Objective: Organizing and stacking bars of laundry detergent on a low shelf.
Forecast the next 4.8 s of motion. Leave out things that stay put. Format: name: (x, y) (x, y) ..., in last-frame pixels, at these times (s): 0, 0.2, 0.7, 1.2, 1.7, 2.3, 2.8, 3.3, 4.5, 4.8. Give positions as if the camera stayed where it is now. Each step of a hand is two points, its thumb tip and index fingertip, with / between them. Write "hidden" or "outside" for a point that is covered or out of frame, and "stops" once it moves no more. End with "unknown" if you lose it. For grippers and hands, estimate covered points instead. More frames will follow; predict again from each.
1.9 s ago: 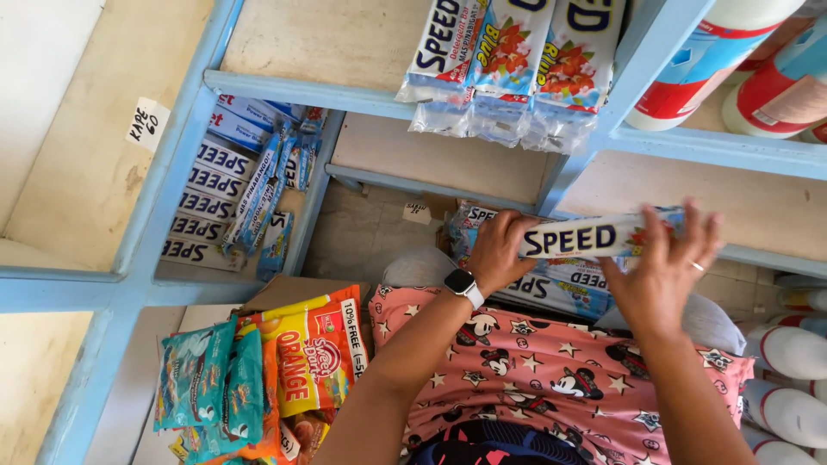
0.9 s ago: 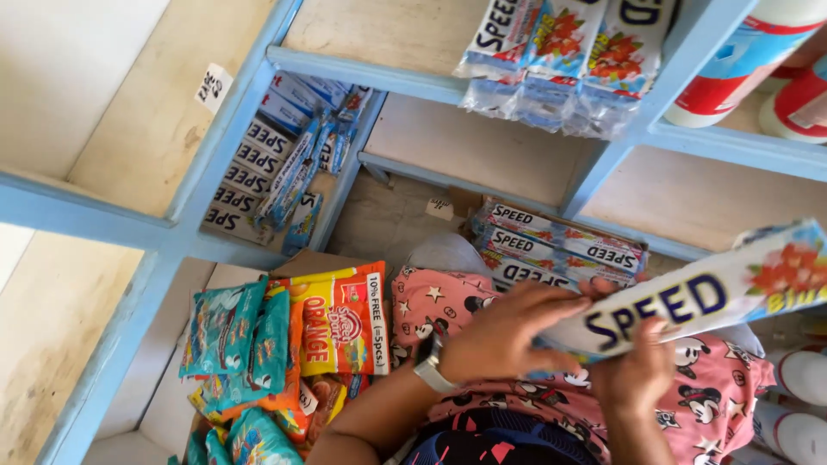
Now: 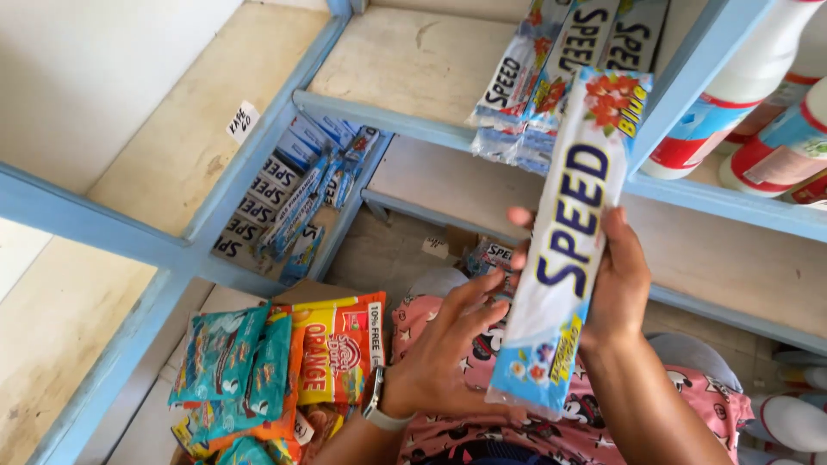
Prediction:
Speed Blue detergent bar: (571, 239) (567, 214) (577, 186) (594, 131) (609, 75) (617, 53) (617, 42) (613, 23) (600, 48) (588, 89)
left hand: (516, 404)/(509, 305) (515, 430)/(506, 291) (521, 286)/(518, 238) (540, 220)/(544, 185) (563, 159)/(566, 122) (557, 146)/(577, 131) (567, 118)/(589, 101) (581, 111)/(590, 88) (568, 131)/(598, 103) (563, 201)/(586, 176)
right hand: (625, 211)/(555, 193) (622, 162)/(557, 140) (622, 142)/(562, 124) (614, 210)/(580, 178) (611, 248)/(613, 213) (662, 295)/(650, 280) (601, 268)/(613, 241) (546, 180)/(588, 117) (568, 288)/(574, 255) (558, 316)/(560, 285)

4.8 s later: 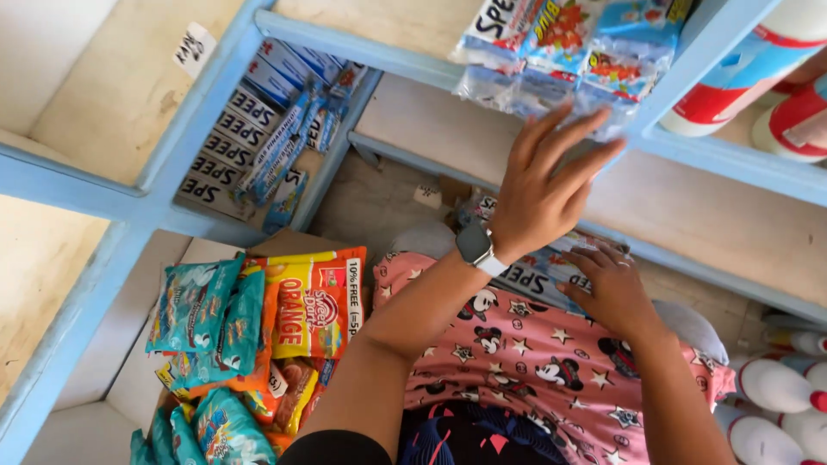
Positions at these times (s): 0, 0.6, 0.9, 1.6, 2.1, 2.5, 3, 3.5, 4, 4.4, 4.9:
Speed detergent bar with red lettering: (551, 232) (551, 232) (551, 232) (557, 232) (564, 235) (617, 256) (622, 300) (708, 287) (467, 97) (437, 140) (467, 82)
left hand: (585, 168)/(619, 140) (484, 228)/(480, 215) (488, 227)/(479, 204) (488, 211)/(485, 212) (496, 208)/(486, 204) (529, 225)/(510, 199) (516, 227)/(510, 208) (541, 347)/(554, 328) (464, 271)/(456, 233) (453, 282)/(434, 240) (449, 214)/(468, 189)
right hand: (562, 286)/(567, 253) (563, 314)/(567, 298) (605, 288)/(614, 269) (621, 255)/(632, 255) (619, 249)/(617, 242) (714, 311)/(714, 290) (735, 363)/(737, 336) (793, 291)/(801, 212) (474, 190)/(489, 135) (477, 173)/(480, 129) (553, 109)/(508, 84)

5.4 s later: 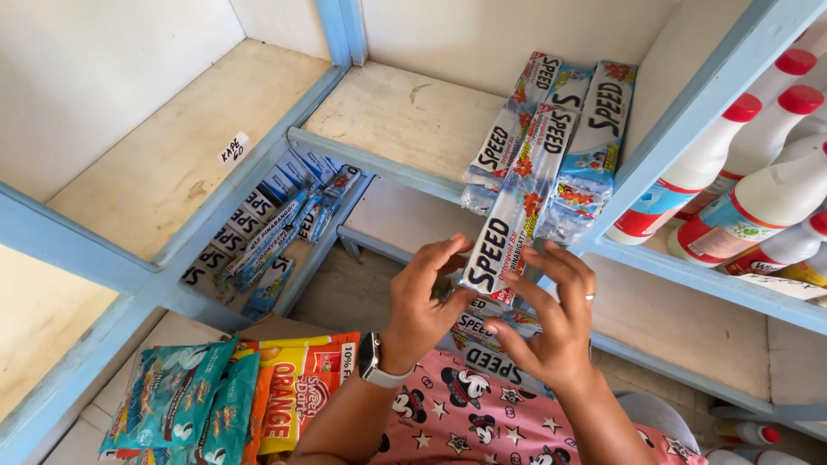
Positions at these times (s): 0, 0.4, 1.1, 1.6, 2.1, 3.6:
Speed detergent bar with red lettering: (522, 200) (529, 185) (542, 144) (556, 132) (567, 122) (568, 113)
left hand: (477, 286)/(465, 242) (484, 256)/(485, 220) (508, 230)/(521, 205) (520, 211)/(543, 190) (532, 194)/(557, 174) (533, 180)/(545, 170)
right hand: (486, 317)/(511, 275) (493, 275)/(508, 246) (522, 229)/(530, 199) (537, 217)/(557, 165) (540, 212)/(566, 164) (556, 191)/(563, 173)

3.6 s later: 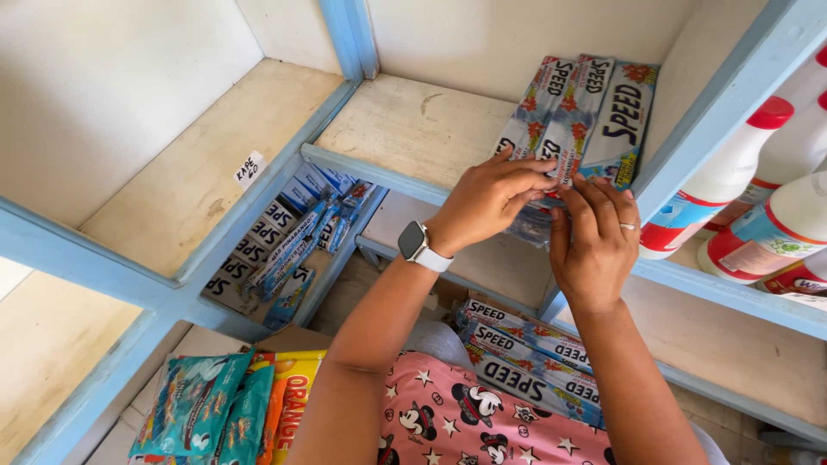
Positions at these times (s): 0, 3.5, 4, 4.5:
Speed detergent bar with red lettering: (572, 124) hidden hidden (532, 127)
Speed detergent bar with red lettering: (536, 363) (536, 363) (541, 357) (520, 333)
left hand: (537, 194)/(549, 184) (497, 325)/(480, 304) (513, 328)/(495, 309) (507, 312)/(499, 312)

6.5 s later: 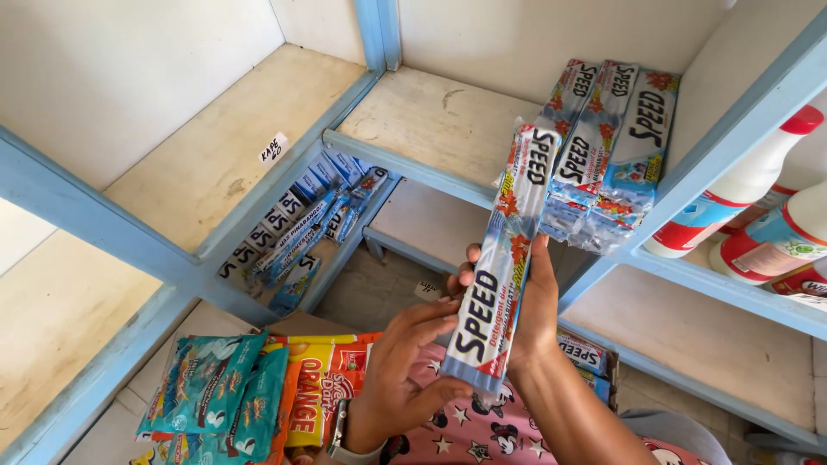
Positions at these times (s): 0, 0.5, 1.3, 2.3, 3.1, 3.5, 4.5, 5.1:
Speed detergent bar with red lettering: (507, 256) (492, 241) (503, 218) (531, 175) (541, 152) (542, 143) (566, 121) (567, 121)
left hand: (475, 395)/(453, 320) (438, 339)/(431, 285) (451, 293)/(449, 249) (477, 247)/(474, 203) (488, 228)/(488, 187) (493, 223)/(492, 183) (524, 185)/(529, 148) (520, 188)/(519, 150)
right hand: (549, 233)/(479, 260) (530, 229)/(467, 238) (542, 208)/(481, 210) (519, 252)/(535, 215) (506, 242)/(513, 180) (512, 243)/(518, 174) (535, 189)/(547, 158) (545, 289)/(544, 263)

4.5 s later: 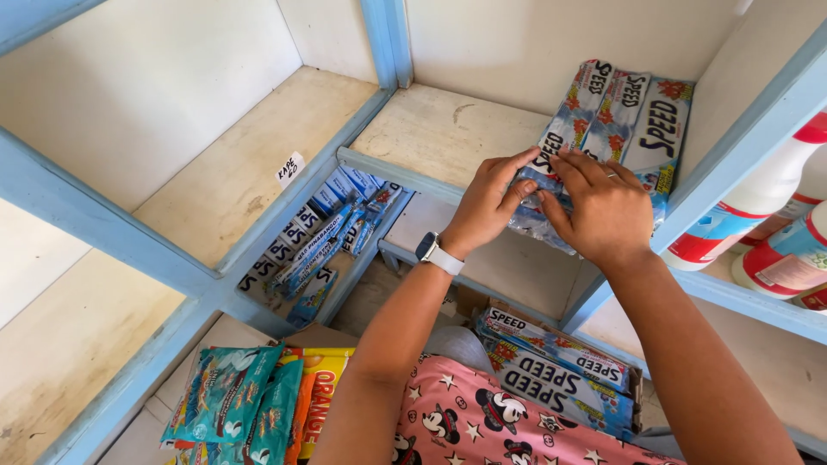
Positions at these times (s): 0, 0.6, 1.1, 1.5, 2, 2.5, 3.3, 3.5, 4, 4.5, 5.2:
Speed detergent bar with blue end: (556, 378) (556, 378) (556, 378) (556, 372) (580, 351) (635, 387) (575, 338) (583, 344) (597, 350) (651, 328) (690, 314)
left hand: (536, 188)/(540, 149) (531, 192)/(529, 152) (517, 287)/(508, 269) (526, 384)/(530, 375) (536, 367)/(541, 334) (593, 395)/(577, 339) (538, 400)/(537, 321) (530, 408)/(532, 322) outside (595, 421)/(601, 410) (617, 395)/(629, 391)
right hand: (546, 192)/(557, 160) (558, 295)/(556, 268) (572, 419)/(571, 394) (560, 424)/(564, 413) (568, 402)/(579, 388) (584, 392)/(585, 372) (592, 338)/(542, 305) (599, 329)/(530, 299) (640, 308)/(558, 300) (682, 344)/(592, 284) (625, 370)/(627, 351)

